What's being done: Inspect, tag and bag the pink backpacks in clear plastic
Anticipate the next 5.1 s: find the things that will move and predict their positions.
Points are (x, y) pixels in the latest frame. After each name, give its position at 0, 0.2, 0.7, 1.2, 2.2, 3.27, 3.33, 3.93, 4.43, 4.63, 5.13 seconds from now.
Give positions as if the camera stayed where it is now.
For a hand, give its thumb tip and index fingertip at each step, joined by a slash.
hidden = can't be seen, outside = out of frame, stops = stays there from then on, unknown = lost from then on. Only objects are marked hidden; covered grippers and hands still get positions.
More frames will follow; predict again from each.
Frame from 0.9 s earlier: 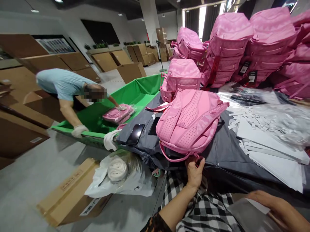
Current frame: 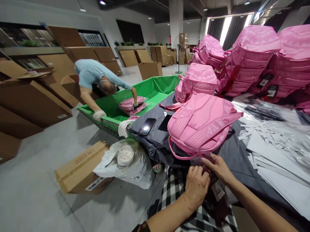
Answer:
translucent white paper sheet: (213, 177) (209, 176) (221, 187) (205, 184) (229, 188) (207, 177) (208, 178) (211, 182) (214, 182) (212, 183) (208, 177)
black and red hang tags: (217, 190) (209, 181) (205, 177) (198, 176) hidden (207, 180) (208, 181) (213, 190) (216, 187) (215, 187) (207, 178)
piece of clear tape: hidden hidden hidden hidden hidden hidden hidden hidden outside (278, 189) (204, 161)
left hand: (207, 175)/(208, 179) (198, 168)/(195, 167) (201, 159)/(199, 159) (199, 160)/(197, 159) (200, 158)/(200, 163) (203, 161)/(203, 157) (204, 161)/(203, 158) (204, 164)/(200, 162) (206, 165)/(201, 162) (208, 165)/(202, 162) (207, 164)/(207, 160)
right hand: (202, 158)/(205, 163) (201, 161)/(204, 162) (209, 155)/(207, 159) (202, 161)/(197, 160) (200, 161)/(200, 162) (213, 159)/(211, 159) (222, 164)/(221, 162) unknown

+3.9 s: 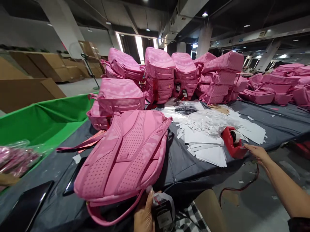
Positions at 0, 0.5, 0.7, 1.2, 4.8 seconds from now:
pink backpack: (127, 155) (127, 155) (127, 155) (127, 155) (146, 156)
black and red hang tags: (164, 217) (165, 213) (164, 215) (160, 212) hidden
piece of clear tape: hidden (244, 152) (205, 163) (150, 188) hidden
left hand: (153, 189)/(152, 188) (154, 189)/(152, 187) (156, 188)/(152, 188) (153, 190)/(155, 181) (126, 124)/(124, 124)

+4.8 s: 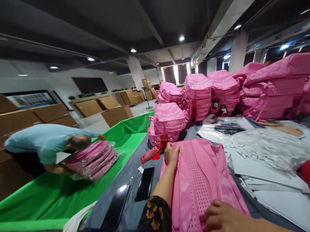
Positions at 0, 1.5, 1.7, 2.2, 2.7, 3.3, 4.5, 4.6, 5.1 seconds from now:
pink backpack: (201, 187) (198, 182) (200, 185) (202, 186) (198, 180) (208, 202) (203, 182) stops
left hand: (175, 144)/(173, 144) (234, 144)/(234, 139) (218, 143)/(219, 143) (209, 192)/(209, 204) unknown
right hand: outside (229, 140)/(234, 140) (228, 139)/(232, 137) (196, 146)/(198, 141) (199, 147)/(197, 141) (206, 162)/(204, 160) (202, 144)/(200, 140) (202, 143)/(200, 139) (197, 179)/(192, 173)

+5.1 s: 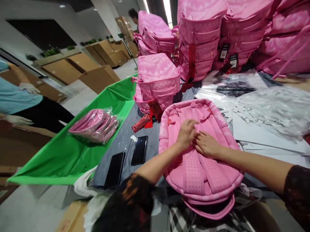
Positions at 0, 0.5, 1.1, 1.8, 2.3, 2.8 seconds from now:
pink backpack: (199, 151) (201, 153) (202, 155) (205, 157) (203, 142) (203, 142)
left hand: (195, 131)/(199, 128) (206, 164)/(204, 162) (201, 157)/(198, 141) (208, 141)/(197, 125) (207, 142)/(196, 126) (207, 140)/(197, 124)
right hand: (193, 147)/(188, 141) (200, 156)/(193, 154) (199, 184)/(199, 183) (211, 112)/(208, 112) (210, 100)/(212, 102) (235, 67)/(236, 74)

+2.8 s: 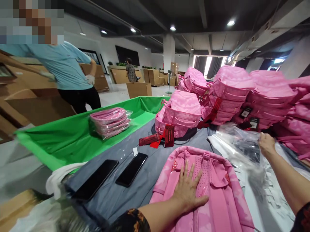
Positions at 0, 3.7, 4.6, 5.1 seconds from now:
pink backpack: (203, 200) (206, 195) (206, 180) (206, 180)
clear plastic bag: (242, 148) (210, 225) (211, 230) (211, 230)
left hand: (210, 199)/(203, 170) outside outside outside
right hand: (255, 130)/(255, 136) outside outside outside

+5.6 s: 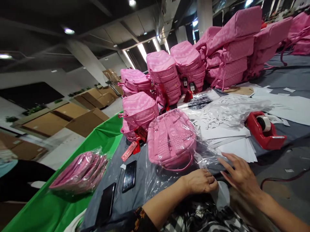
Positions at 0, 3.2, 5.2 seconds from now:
left hand: (215, 187)/(215, 186) (133, 213)/(141, 208) (137, 187)/(146, 188)
right hand: (225, 169)/(216, 163) (238, 156)/(240, 160) (219, 141)/(221, 145)

